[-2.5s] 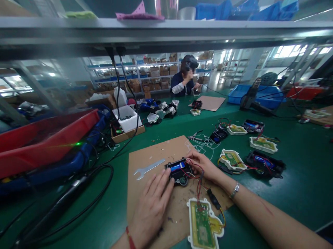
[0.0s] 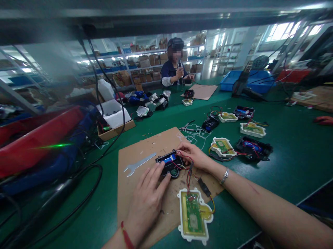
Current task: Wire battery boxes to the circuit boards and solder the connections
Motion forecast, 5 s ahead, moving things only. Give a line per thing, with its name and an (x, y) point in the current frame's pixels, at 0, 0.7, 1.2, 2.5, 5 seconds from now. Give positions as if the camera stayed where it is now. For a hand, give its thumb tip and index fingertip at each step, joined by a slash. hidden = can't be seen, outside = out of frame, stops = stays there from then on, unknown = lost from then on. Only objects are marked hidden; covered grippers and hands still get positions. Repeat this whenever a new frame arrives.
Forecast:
left hand: (158, 185)/(170, 175) (155, 186)/(168, 175) (153, 188)/(170, 175) (165, 187)/(181, 171) unknown

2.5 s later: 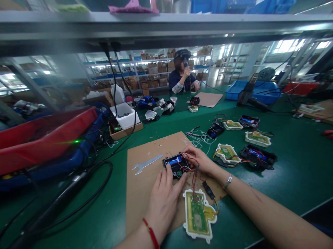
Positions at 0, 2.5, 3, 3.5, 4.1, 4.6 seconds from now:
black battery box with blue cell: (176, 165) hidden (200, 102) stops
circuit board in white cover: (198, 215) hidden (206, 108) stops
black battery box with blue cell: (259, 157) (259, 157) (259, 157) (259, 157) (252, 148) (261, 123)

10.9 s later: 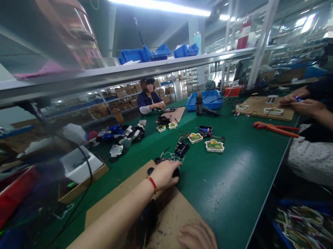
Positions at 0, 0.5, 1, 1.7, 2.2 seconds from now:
black battery box with blue cell: (147, 220) (139, 222) (137, 218) (142, 218) (140, 220)
black threaded ring: (176, 172) (109, 215) (119, 221) (122, 227) (118, 230)
left hand: (177, 178)/(181, 167) (115, 216)/(115, 204) (117, 229)/(121, 211) (122, 235)/(125, 217) (120, 236)/(120, 220)

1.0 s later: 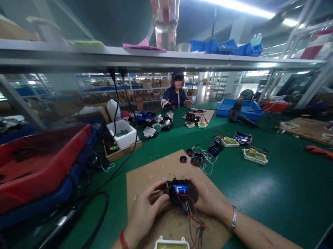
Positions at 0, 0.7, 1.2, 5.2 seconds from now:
black battery box with blue cell: (182, 192) (189, 194) (188, 195) hidden
black threaded ring: (168, 189) (172, 194) (171, 195) hidden
left hand: (168, 194)/(167, 181) (172, 200)/(174, 187) (172, 200)/(172, 187) unknown
right hand: (186, 201)/(182, 184) (189, 201)/(188, 186) (187, 195)/(187, 187) unknown

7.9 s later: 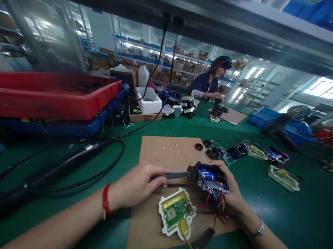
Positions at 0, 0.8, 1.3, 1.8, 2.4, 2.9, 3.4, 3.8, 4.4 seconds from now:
black battery box with blue cell: (211, 179) (205, 181) (207, 180) (216, 171) (199, 173) (202, 174) (205, 175) (205, 177) (206, 181)
silver open-end wrench: (172, 176) (173, 180) (178, 175) (164, 166) hidden hidden (150, 168) stops
round black cap: (199, 147) (199, 147) (199, 147) (199, 147) (200, 146) (197, 151) (191, 163) (193, 168) (195, 169)
left hand: (168, 179)/(172, 181) (171, 173)/(158, 189) (170, 173)/(162, 177) (157, 160)/(155, 163) (205, 150)/(208, 145) (211, 153)/(208, 151) (197, 169)/(198, 164) (198, 174)/(205, 163) (197, 174)/(207, 177)
right hand: (206, 184)/(208, 168) (203, 185)/(204, 172) (203, 182)/(206, 175) (217, 174)/(220, 158) (199, 180)/(199, 161) unknown

